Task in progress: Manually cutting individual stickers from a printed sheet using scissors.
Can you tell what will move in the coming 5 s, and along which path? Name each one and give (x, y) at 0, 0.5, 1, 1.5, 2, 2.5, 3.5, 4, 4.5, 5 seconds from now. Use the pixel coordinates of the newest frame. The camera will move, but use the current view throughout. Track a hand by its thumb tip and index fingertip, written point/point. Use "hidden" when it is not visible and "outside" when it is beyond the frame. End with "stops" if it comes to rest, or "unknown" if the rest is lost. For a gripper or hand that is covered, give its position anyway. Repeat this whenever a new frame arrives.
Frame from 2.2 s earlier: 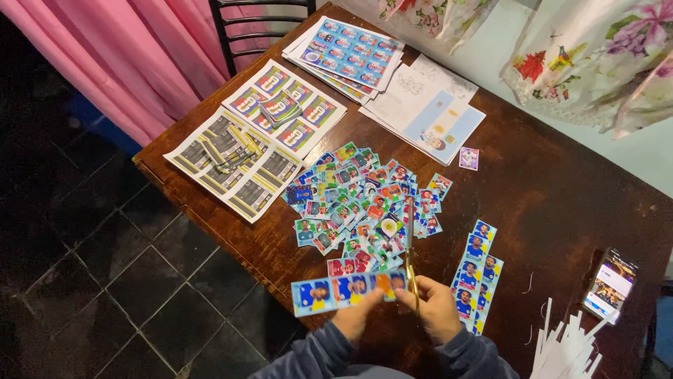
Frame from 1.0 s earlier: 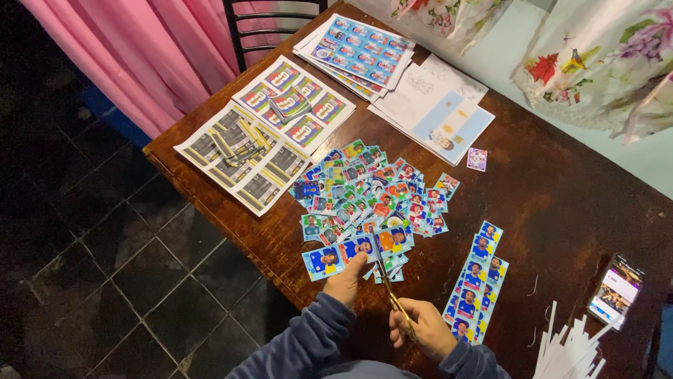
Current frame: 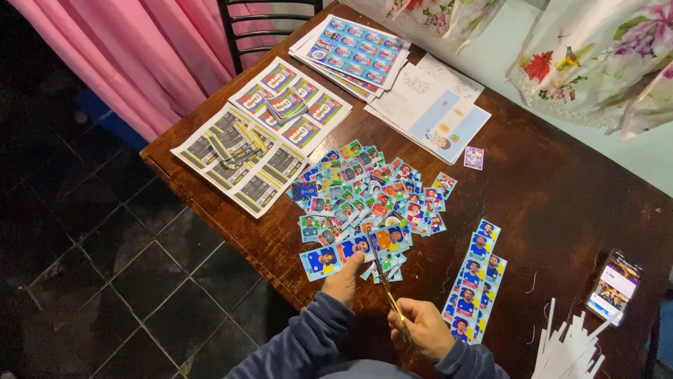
gold-handled scissors: (387, 290) (390, 284) (382, 302) (375, 293) (375, 294) (376, 294) (480, 328) (475, 358) (482, 377) outside
football player sticker strip: (349, 252) (342, 256) (348, 253) (353, 260) (352, 261) (343, 263) (331, 257) stops
left hand: (359, 254)/(362, 249) (329, 261)/(334, 258) (335, 259)/(338, 253) (345, 264)/(349, 259) (345, 264)/(349, 259) (346, 264)/(350, 259) (317, 252)/(313, 244) (333, 272)/(321, 247) (335, 272)/(324, 246) (331, 259)/(334, 238)
right hand: (389, 312)/(392, 324) (393, 312)/(397, 322) (387, 331)/(392, 338) (383, 324)/(387, 336) (382, 324)/(388, 338) (383, 326)/(389, 336) (471, 356)/(470, 363) outside outside outside

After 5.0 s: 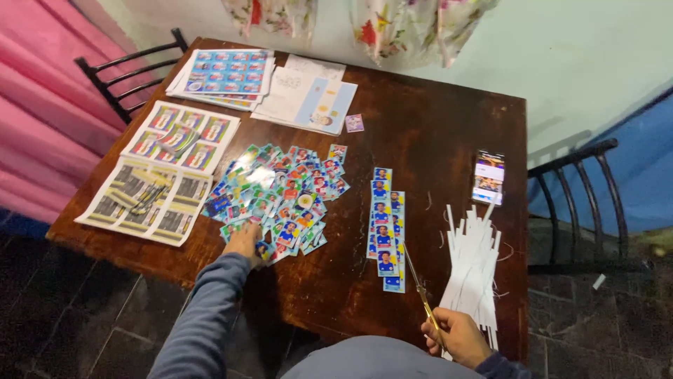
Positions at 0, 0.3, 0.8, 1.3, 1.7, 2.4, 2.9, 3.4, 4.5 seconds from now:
gold-handled scissors: (422, 292) (415, 282) (469, 293) (475, 285) (474, 284) (475, 284) (474, 286) (479, 293) (434, 243)
football player sticker strip: (263, 251) (335, 236) (459, 244) (467, 239) (463, 238) (466, 241) (467, 242) (472, 250) (272, 241)
left hand: (264, 256)/(259, 236) (338, 235)/(331, 218) (463, 236)/(459, 242) (466, 230)/(464, 235) (463, 229)/(459, 234) (467, 233)/(464, 237) (467, 234)/(462, 240) (473, 242)/(472, 245) (278, 246)/(268, 232)
right hand: (424, 325)/(426, 332) (416, 320)/(416, 323) (456, 328)/(460, 332) (475, 322)/(465, 327) (477, 321)/(469, 327) (470, 323)/(475, 332) (463, 325)/(468, 334) (465, 330)/(469, 339) (412, 270)/(426, 275)

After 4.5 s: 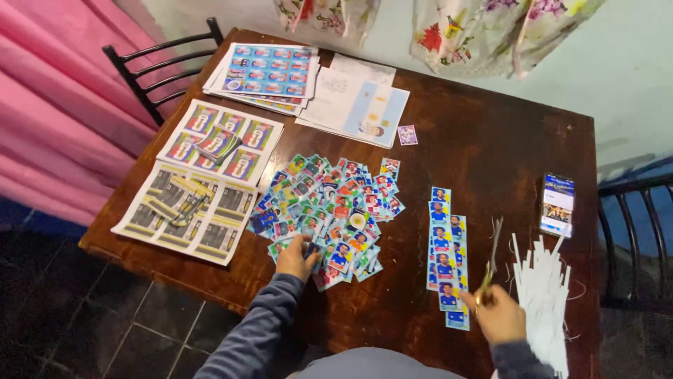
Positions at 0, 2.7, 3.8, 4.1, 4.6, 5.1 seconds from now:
gold-handled scissors: (489, 268) (377, 252) (333, 246) (334, 244) (328, 240) (334, 232)
football player sticker strip: (448, 278) (285, 206) (288, 226) (287, 226) (275, 232) (263, 227)
left hand: (318, 255)/(308, 240) (287, 211)/(285, 201) (289, 222)/(305, 215) (288, 221)/(303, 214) (291, 222)/(306, 222) (283, 216)/(288, 209)
right hand: (464, 296)/(477, 302) (385, 284)/(381, 278) (344, 271)/(346, 281) (343, 269)/(346, 279) (335, 269)/(341, 279) (330, 247)/(332, 255)

